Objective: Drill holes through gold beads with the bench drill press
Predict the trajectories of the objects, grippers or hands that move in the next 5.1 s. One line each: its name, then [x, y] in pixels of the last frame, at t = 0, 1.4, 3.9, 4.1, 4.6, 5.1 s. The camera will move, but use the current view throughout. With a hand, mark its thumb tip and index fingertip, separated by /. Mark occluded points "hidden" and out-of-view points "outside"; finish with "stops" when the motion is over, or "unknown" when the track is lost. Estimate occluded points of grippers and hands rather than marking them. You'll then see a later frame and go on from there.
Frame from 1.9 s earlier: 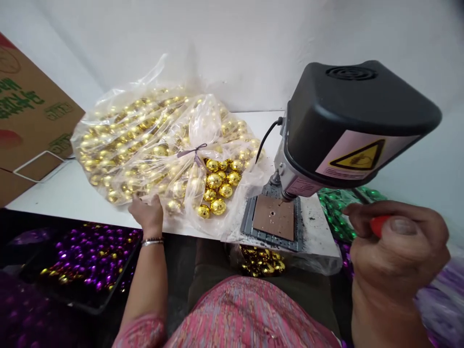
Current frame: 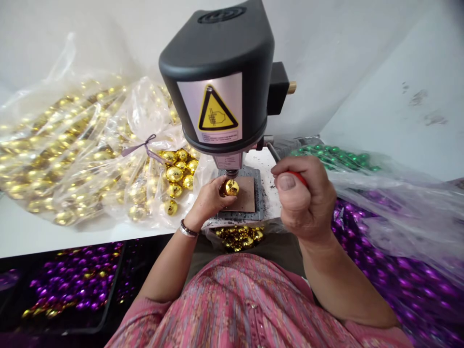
drill press feed lever with red knob: [284, 170] [281, 114] [285, 98] [291, 96] [283, 108] [284, 107]
gold bead: hidden hidden hidden [189, 179] [226, 186] [233, 187]
left hand: [233, 195]/[233, 181] [236, 195]/[234, 179] [197, 183]/[188, 177] [193, 184]/[183, 169] [231, 192]/[224, 178] [237, 196]/[233, 179]
right hand: [280, 175]/[270, 176] [306, 22]/[291, 82] [297, 31]/[293, 80] [292, 44]/[296, 80] [293, 25]/[284, 77] [300, 8]/[292, 67]

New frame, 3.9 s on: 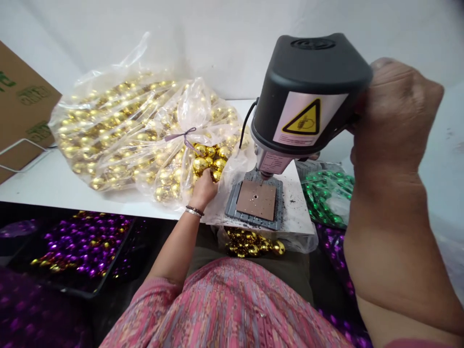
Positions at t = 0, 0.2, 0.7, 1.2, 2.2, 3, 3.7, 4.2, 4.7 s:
drill press feed lever with red knob: [349, 118] [355, 117] [342, 126] [343, 125] [321, 181] [345, 154] [346, 157] stops
gold bead: hidden [219, 174] [249, 189] [255, 191] [259, 192] [254, 194] hidden hidden hidden
gold bead: hidden hidden hidden hidden hidden hidden [207, 183] [228, 184] [251, 190]
left hand: [220, 179]/[213, 172] [223, 178]/[214, 164] [254, 196]/[248, 181] [258, 200]/[257, 184] [261, 203]/[261, 189] [258, 204]/[256, 190] [209, 188]/[207, 185] [230, 184]/[230, 181] [258, 194]/[252, 186]
right hand: [378, 63]/[367, 104] [367, 73]/[370, 104] [376, 58]/[354, 100] [388, 46]/[364, 93] [317, 196]/[311, 194] [411, 125]/[353, 154] [408, 133]/[343, 149] [407, 137]/[346, 155] [405, 141]/[342, 156]

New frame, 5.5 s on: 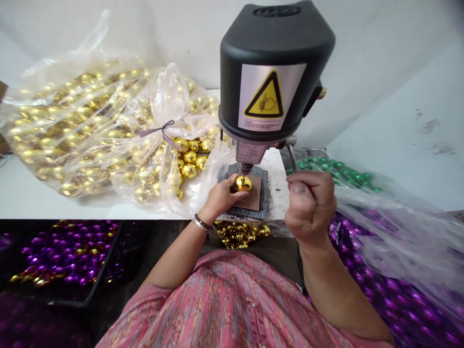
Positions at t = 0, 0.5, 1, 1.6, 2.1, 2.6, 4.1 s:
drill press feed lever with red knob: [294, 166] [283, 179] [313, 142] [311, 150] [310, 151] [309, 113] [291, 168]
gold bead: [243, 184] [243, 184] [242, 205] hidden hidden hidden hidden
gold bead: hidden hidden hidden [191, 169] [209, 176] [236, 181] [244, 184]
left hand: [246, 192]/[243, 179] [245, 192]/[242, 176] [243, 217]/[243, 194] [193, 167]/[190, 170] [211, 175]/[214, 175] [242, 184]/[236, 175] [246, 194]/[243, 176]
right hand: [295, 185]/[285, 183] [282, 193]/[277, 185] [363, 106]/[313, 136] [352, 128]/[306, 148] [335, 131]/[309, 156] [357, 33]/[323, 82] [281, 185]/[276, 188]

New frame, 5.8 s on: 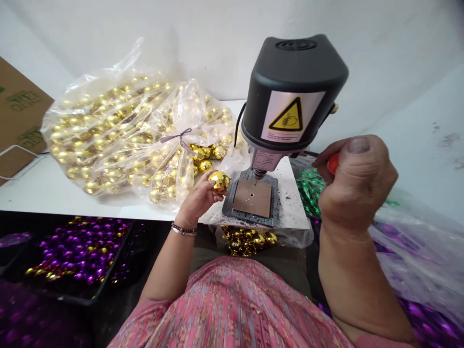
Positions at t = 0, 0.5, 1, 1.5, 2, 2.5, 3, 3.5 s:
drill press feed lever with red knob: [325, 159] [327, 161] [327, 162] [329, 157] [328, 157] [309, 173] [322, 165] [333, 145]
gold bead: [219, 182] [245, 189] [249, 189] [247, 188] [254, 189] [254, 190] [253, 191] [245, 241]
left hand: [216, 181]/[217, 173] [249, 195]/[243, 181] [252, 194]/[251, 185] [251, 190]/[250, 186] [261, 197]/[258, 186] [258, 198]/[255, 184] [258, 200]/[255, 184] [245, 227]/[245, 201]
right hand: [359, 138]/[321, 161] [355, 143]/[314, 158] [354, 147]/[317, 163] [353, 146]/[320, 164] [342, 151]/[321, 165] [308, 188]/[299, 188] [343, 162]/[315, 166] [374, 112]/[332, 135]

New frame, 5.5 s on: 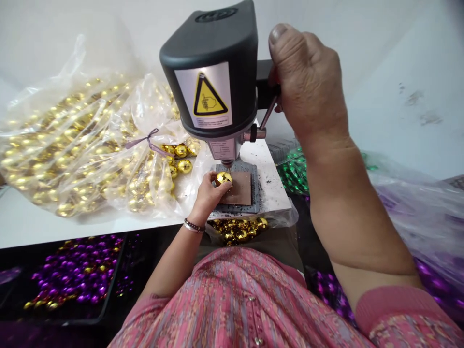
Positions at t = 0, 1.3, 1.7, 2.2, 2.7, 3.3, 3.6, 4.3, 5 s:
drill press feed lever with red knob: [271, 104] [271, 116] [266, 155] [263, 165] [273, 128] [271, 134] [271, 136] [265, 137] [264, 138]
gold bead: [224, 180] [234, 182] [234, 180] [234, 182] [231, 203] hidden hidden hidden hidden
gold bead: [185, 166] [185, 166] [185, 166] [185, 166] [185, 166] [185, 166] [188, 164] [205, 184] [209, 185]
left hand: [229, 182]/[222, 175] [237, 188]/[233, 174] [237, 189]/[233, 173] [237, 189]/[234, 175] [233, 213]/[233, 194] [183, 165]/[180, 156] [194, 167]/[188, 161] [207, 188]/[209, 174] [210, 189]/[212, 175]
right hand: outside/[276, 74] [285, 64]/[286, 101] [265, 177]/[260, 170] [260, 182]/[255, 176] [287, 82]/[286, 113] [284, 109]/[276, 133] [283, 114]/[274, 136] [277, 128]/[269, 140] [277, 129]/[268, 142]

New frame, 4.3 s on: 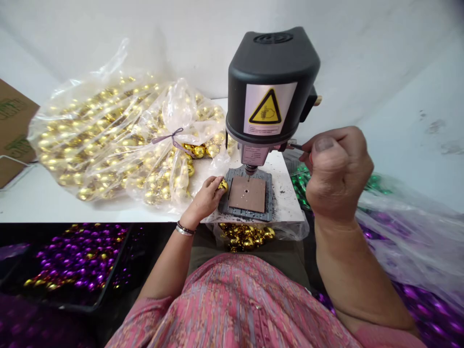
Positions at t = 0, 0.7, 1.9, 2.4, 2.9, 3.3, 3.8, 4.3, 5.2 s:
drill press feed lever with red knob: [303, 148] [304, 149] [307, 120] [314, 120] [295, 165] [288, 171] [314, 136] [312, 141] [310, 150]
gold bead: [221, 186] [228, 186] [242, 184] [249, 186] [249, 186] [248, 187] [249, 215] hidden hidden
gold bead: hidden hidden hidden hidden hidden hidden hidden [188, 162] [230, 189]
left hand: [222, 189]/[225, 177] [228, 191]/[230, 178] [248, 186]/[243, 176] [253, 193]/[247, 176] [253, 194]/[251, 179] [253, 195]/[251, 180] [247, 215]/[248, 193] [192, 163]/[191, 161] [233, 194]/[231, 180]
right hand: [321, 140]/[304, 151] [322, 142]/[304, 152] [331, 51]/[324, 85] [337, 57]/[333, 97] [291, 185]/[285, 182] [284, 191]/[278, 185] [342, 97]/[314, 129] [341, 111]/[312, 137] [333, 130]/[306, 147]

